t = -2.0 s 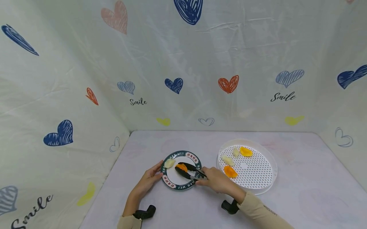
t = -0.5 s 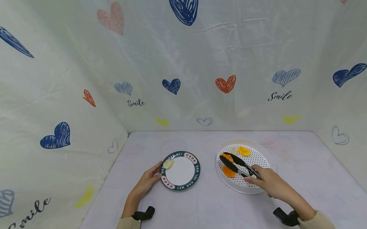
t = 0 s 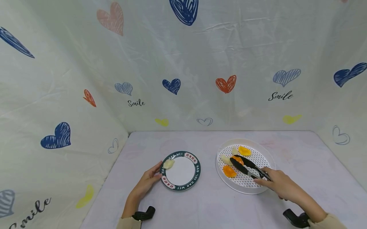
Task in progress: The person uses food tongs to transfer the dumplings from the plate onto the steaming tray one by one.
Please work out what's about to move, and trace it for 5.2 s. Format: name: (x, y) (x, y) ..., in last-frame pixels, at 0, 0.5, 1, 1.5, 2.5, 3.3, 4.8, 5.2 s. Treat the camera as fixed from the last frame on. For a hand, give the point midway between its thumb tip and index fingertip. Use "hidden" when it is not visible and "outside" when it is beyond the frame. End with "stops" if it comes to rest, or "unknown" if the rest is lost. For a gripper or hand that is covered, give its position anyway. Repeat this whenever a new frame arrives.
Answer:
black and silver food tongs: (253, 172) (255, 172) (257, 172) (257, 168) (212, 168) (187, 171) stops
right hand: (257, 179) (260, 179) (263, 179) (262, 174) (212, 174) (189, 176) (186, 177) (188, 175)

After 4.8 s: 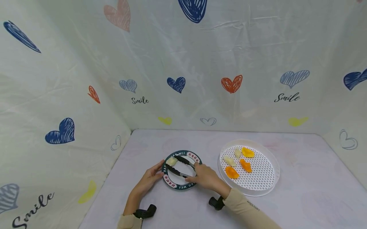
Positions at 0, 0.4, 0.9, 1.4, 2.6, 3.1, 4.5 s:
black and silver food tongs: (188, 170) (190, 170) (195, 171) (203, 170) (245, 172) (263, 172) (276, 174)
white dumpling: (171, 162) (174, 161) (177, 160) (184, 159) (225, 155) (241, 155) (256, 161)
right hand: (188, 177) (191, 174) (196, 175) (205, 176) (248, 178) (267, 180) (283, 184)

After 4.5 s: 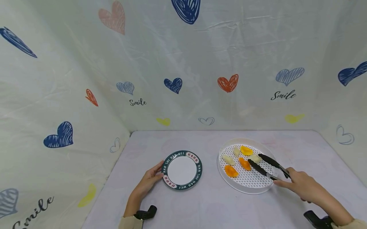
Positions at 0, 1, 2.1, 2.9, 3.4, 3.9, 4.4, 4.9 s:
black and silver food tongs: (275, 172) (274, 171) (250, 166) (217, 172) (202, 179) (199, 182) stops
right hand: (281, 181) (282, 182) (253, 172) (220, 179) (204, 184) (200, 187) stops

